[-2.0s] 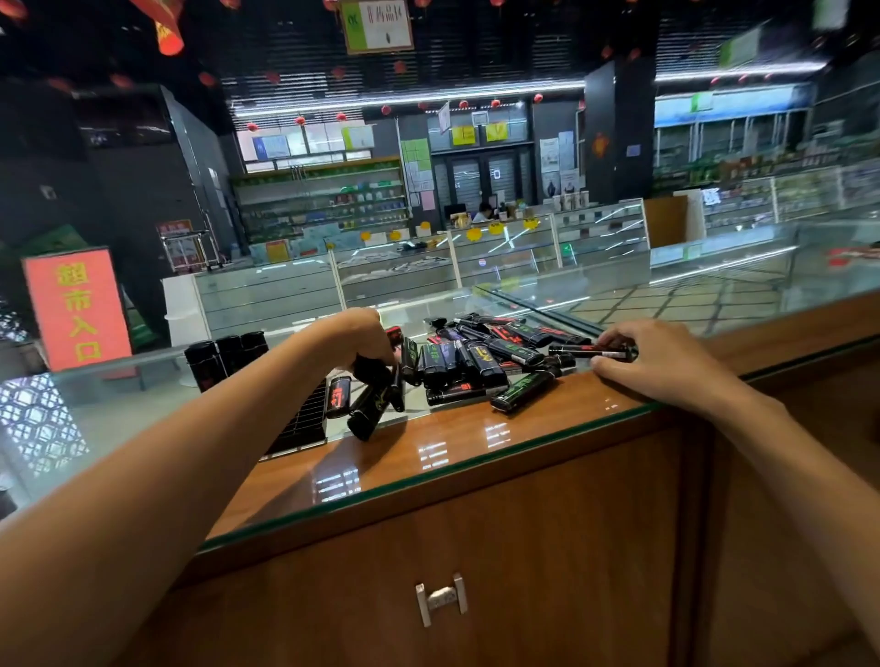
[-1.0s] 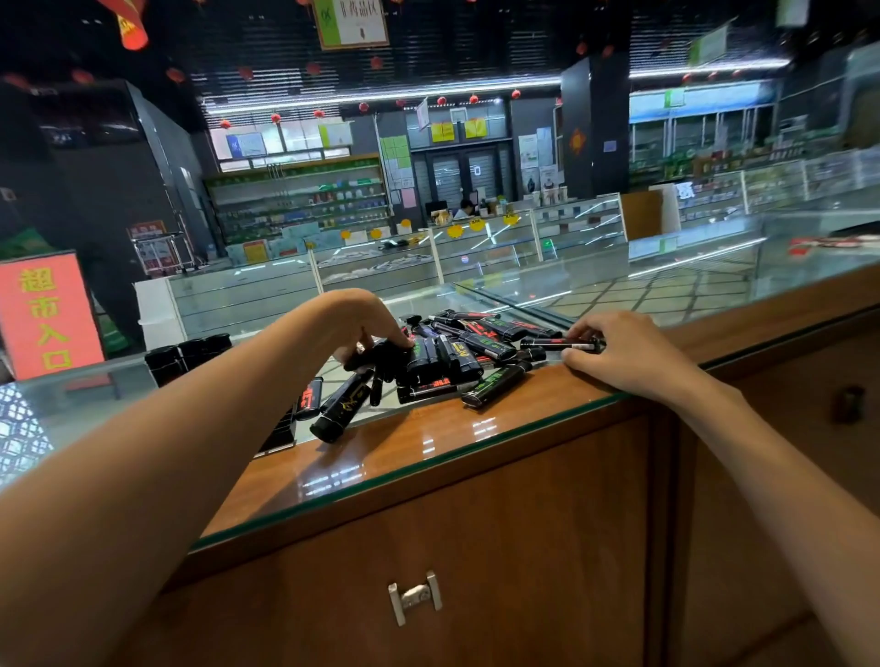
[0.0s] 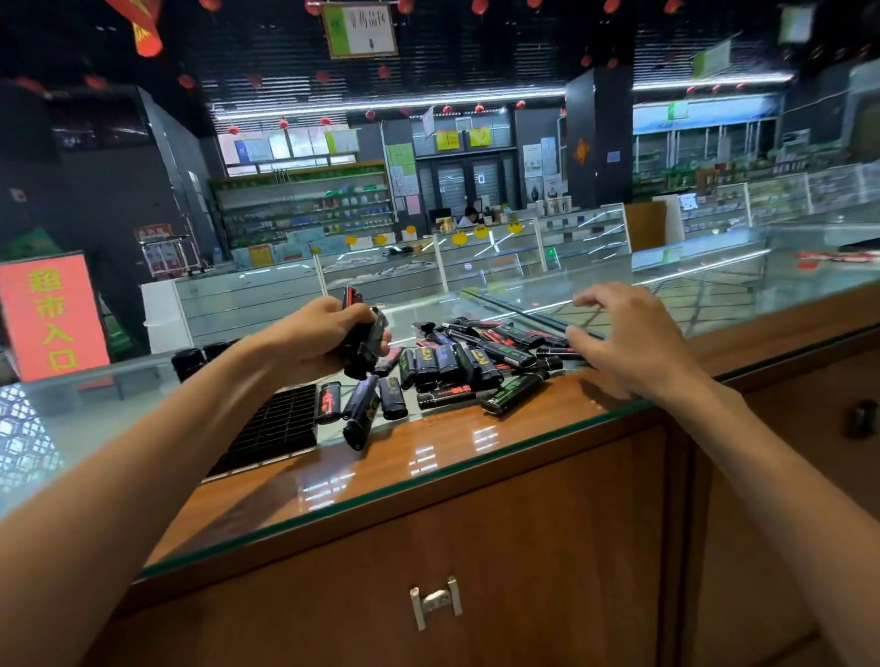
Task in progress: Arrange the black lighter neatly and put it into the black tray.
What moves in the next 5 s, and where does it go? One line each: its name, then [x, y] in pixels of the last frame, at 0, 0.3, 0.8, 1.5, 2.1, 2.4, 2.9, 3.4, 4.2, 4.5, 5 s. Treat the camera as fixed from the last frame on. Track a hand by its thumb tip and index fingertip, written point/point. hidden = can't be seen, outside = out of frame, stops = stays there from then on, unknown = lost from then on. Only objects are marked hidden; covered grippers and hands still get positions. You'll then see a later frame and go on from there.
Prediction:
black lighter with green print: [371, 344] [256, 374] [191, 409] [190, 370] [259, 344] [221, 374] [222, 384] [214, 383] [201, 382] stops
black lighter with red print: [351, 319] [210, 360] [140, 392] [121, 391] [136, 398] [145, 396] [152, 393] [157, 388] [211, 357] [185, 388] [199, 393]
black lighter with purple print: hidden hidden hidden [140, 414] [124, 442] [135, 436] [126, 432] [123, 427] [115, 426] [109, 432] [92, 435]
left hand: [375, 315]/[382, 333] [242, 348]/[279, 354] [168, 385]/[196, 393] [155, 370]/[181, 361] [150, 371]/[189, 383] [152, 376]/[178, 378] [146, 383]/[181, 383] [141, 376]/[183, 379] [135, 378]/[160, 392] [120, 401]/[150, 398] [102, 401]/[129, 402]
right hand: [564, 325]/[569, 296] [308, 330]/[309, 337] [171, 392]/[166, 361] [190, 390]/[200, 391] [249, 336]/[256, 317] [206, 348]/[202, 328] [204, 361]/[200, 338] [146, 371]/[150, 354] [185, 372]/[202, 355] [162, 390]/[178, 379] [189, 395]/[200, 393]

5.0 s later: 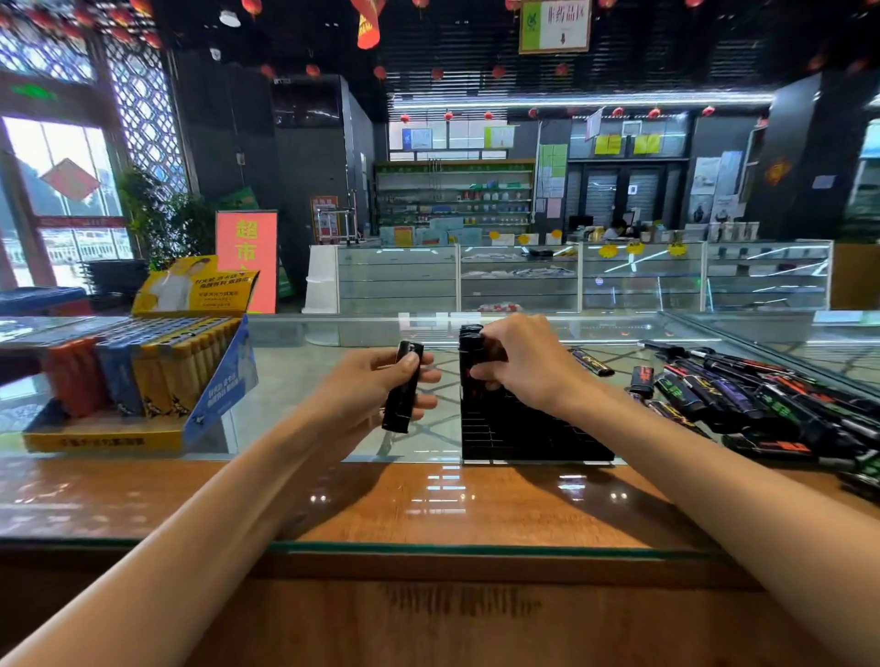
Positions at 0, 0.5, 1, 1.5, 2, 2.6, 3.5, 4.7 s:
black lighter with purple print: [403, 386] [394, 385] [451, 397] [584, 317] [540, 350] [519, 362] hidden hidden
left hand: [415, 357]/[435, 364] [401, 363]/[426, 364] [469, 383]/[469, 366] [446, 422]/[448, 400] [442, 434]/[451, 420] [443, 438]/[452, 423] [694, 438]/[659, 405] [726, 390]/[708, 388]
right hand: [470, 369]/[481, 370] [479, 347]/[470, 324] [463, 364]/[457, 347] [562, 340]/[564, 330] [529, 360]/[538, 348] [510, 377]/[530, 356] outside outside

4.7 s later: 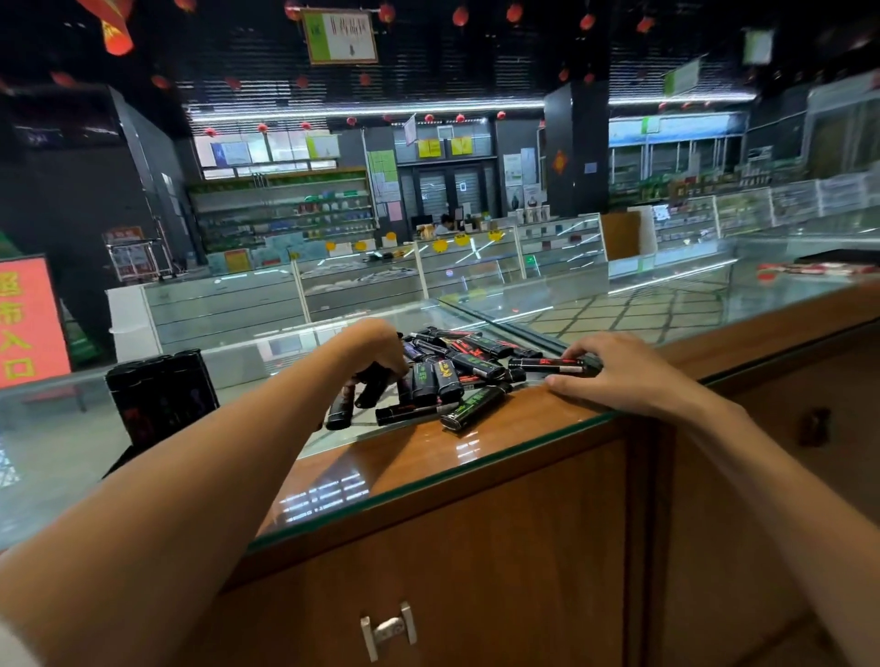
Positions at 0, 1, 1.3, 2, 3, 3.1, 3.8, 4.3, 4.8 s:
black lighter with purple print: hidden [193, 406] [157, 415] [204, 370] [193, 392] stops
black lighter with green print: hidden [170, 366] [116, 381] [29, 421] [45, 426] [46, 426] [54, 425] [54, 436] [114, 384]
black lighter with yellow print: hidden [148, 359] [92, 373] [1, 395] [20, 397] [23, 395] [34, 408] [32, 414] [11, 412]
black lighter with yellow print: hidden [130, 365] [75, 377] hidden hidden hidden [2, 418] outside outside
left hand: [401, 366]/[388, 368] [191, 376]/[223, 393] [147, 383]/[156, 407] [51, 376]/[99, 385] [46, 399]/[111, 397] [47, 400]/[118, 402] [55, 404]/[89, 418] [66, 413]/[76, 429] [33, 394]/[72, 406]
right hand: [539, 378]/[556, 356] [196, 374]/[198, 340] [170, 418]/[168, 400] [206, 377]/[212, 368] [189, 398]/[204, 398] [186, 398]/[205, 394] [72, 416]/[121, 394] [85, 429]/[101, 395] [131, 389]/[126, 378]

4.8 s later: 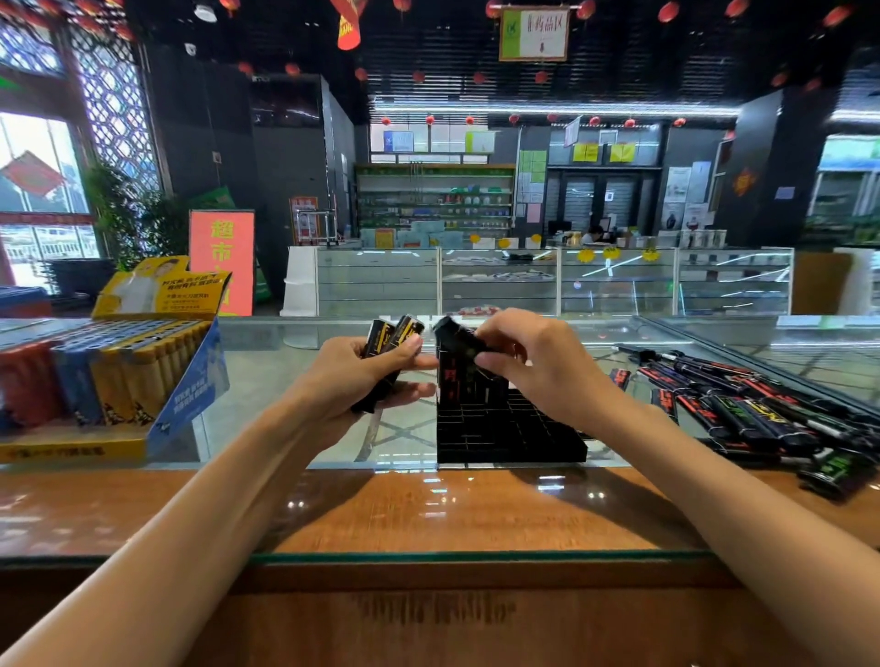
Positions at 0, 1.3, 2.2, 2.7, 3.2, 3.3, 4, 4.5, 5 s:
black lighter with green print: [470, 348] [474, 369] stops
black lighter with yellow print: [395, 352] [433, 363] [537, 325] [515, 367] [517, 367] [517, 367] [520, 367] hidden hidden
black lighter with yellow print: [373, 358] [403, 365] [404, 361] [412, 367] [444, 388] [458, 379] [535, 360] [523, 369] [517, 368]
left hand: [423, 342]/[424, 358] [439, 360]/[458, 357] [429, 335]/[458, 349] [444, 347]/[469, 360] [463, 410]/[483, 399] [466, 406]/[489, 387] [437, 443]/[443, 424] [438, 445]/[444, 426] [509, 384]/[526, 372]
right hand: [477, 355]/[472, 344] [480, 349]/[468, 325] [533, 343]/[538, 333] [514, 379]/[514, 368] [461, 376]/[433, 346] [474, 371]/[460, 357] [517, 373]/[534, 366] [510, 385]/[535, 384] [848, 340]/[856, 357]

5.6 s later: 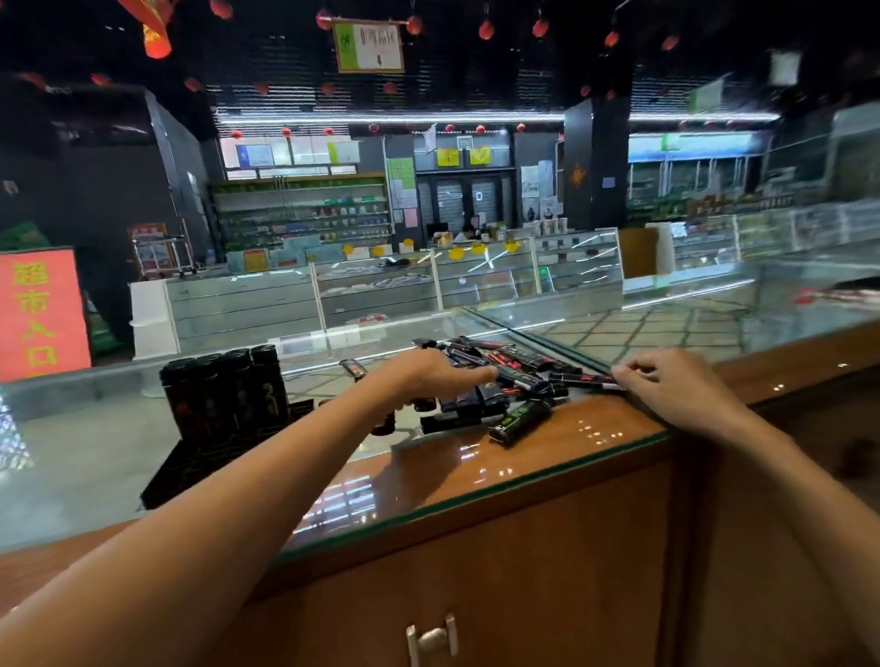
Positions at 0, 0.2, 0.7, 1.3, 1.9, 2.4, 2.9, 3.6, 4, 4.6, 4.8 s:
black lighter with red print: hidden hidden hidden hidden hidden [246, 386] [266, 402] [204, 380] [184, 405] [177, 414] [179, 413]
black lighter with yellow print: hidden hidden hidden [453, 367] [342, 358] [201, 384] [81, 377] [127, 406] [107, 404] stops
black lighter with red print: hidden hidden hidden hidden [319, 369] [180, 389] [62, 396] [101, 420] [76, 420] [78, 424] [78, 432]
black lighter with green print: hidden hidden hidden hidden [305, 375] [159, 398] [42, 410] [78, 433] [53, 437] [51, 442] [53, 453]
left hand: [495, 368]/[449, 401] [494, 375]/[442, 374] [464, 383]/[454, 390] [472, 377]/[458, 372] [372, 382]/[374, 375] [233, 413]/[240, 398] [111, 375]/[125, 388] [124, 403]/[156, 420] [100, 405]/[126, 408] [109, 408]/[128, 407] [111, 420]/[136, 422]
right hand: [611, 365]/[609, 373] [607, 371]/[607, 376] [598, 382]/[605, 373] [598, 383]/[606, 374] [341, 352]/[346, 354] [248, 390]/[245, 375] [273, 411]/[272, 406] [204, 389]/[204, 377] [178, 412]/[195, 407] [189, 412]/[176, 417] [186, 416]/[191, 423]

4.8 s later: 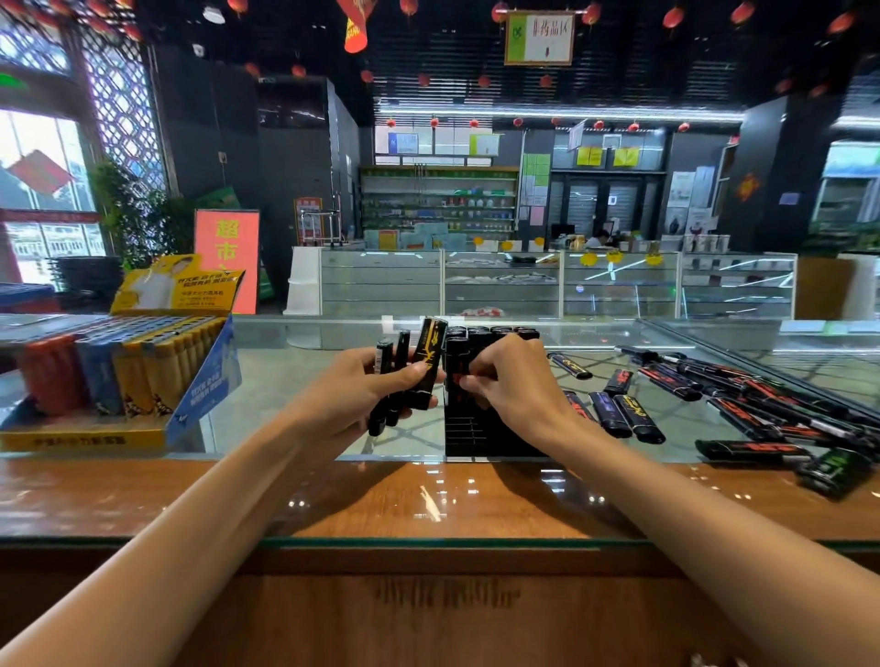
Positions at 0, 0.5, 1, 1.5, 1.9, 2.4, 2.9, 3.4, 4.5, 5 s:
black lighter with yellow print: [426, 360] [456, 374] [544, 350] [527, 369] hidden hidden hidden [526, 369] hidden hidden
black lighter with red print: [399, 374] [409, 374] [402, 373] [431, 377] [484, 402] [517, 352] [508, 344] [564, 340] hidden hidden
black lighter with green print: [381, 388] [387, 386] [383, 384] [389, 387] [449, 387] [389, 378] [381, 395] [391, 395] [479, 371] [541, 369]
left hand: [428, 370]/[434, 376] [432, 366]/[447, 370] [418, 350]/[436, 368] [438, 358]/[457, 365] [501, 373]/[513, 390] [427, 340]/[426, 363] [405, 367]/[420, 380] [426, 354]/[430, 374] [488, 366]/[494, 349] [433, 433]/[437, 415]
right hand: [461, 379]/[463, 386] [478, 366]/[456, 348] [541, 364]/[544, 359] [526, 385]/[536, 381] [501, 371]/[478, 348] [534, 365]/[521, 350] [508, 351]/[495, 355] [557, 352]/[555, 344] [506, 394]/[501, 389] [527, 348]/[527, 337]

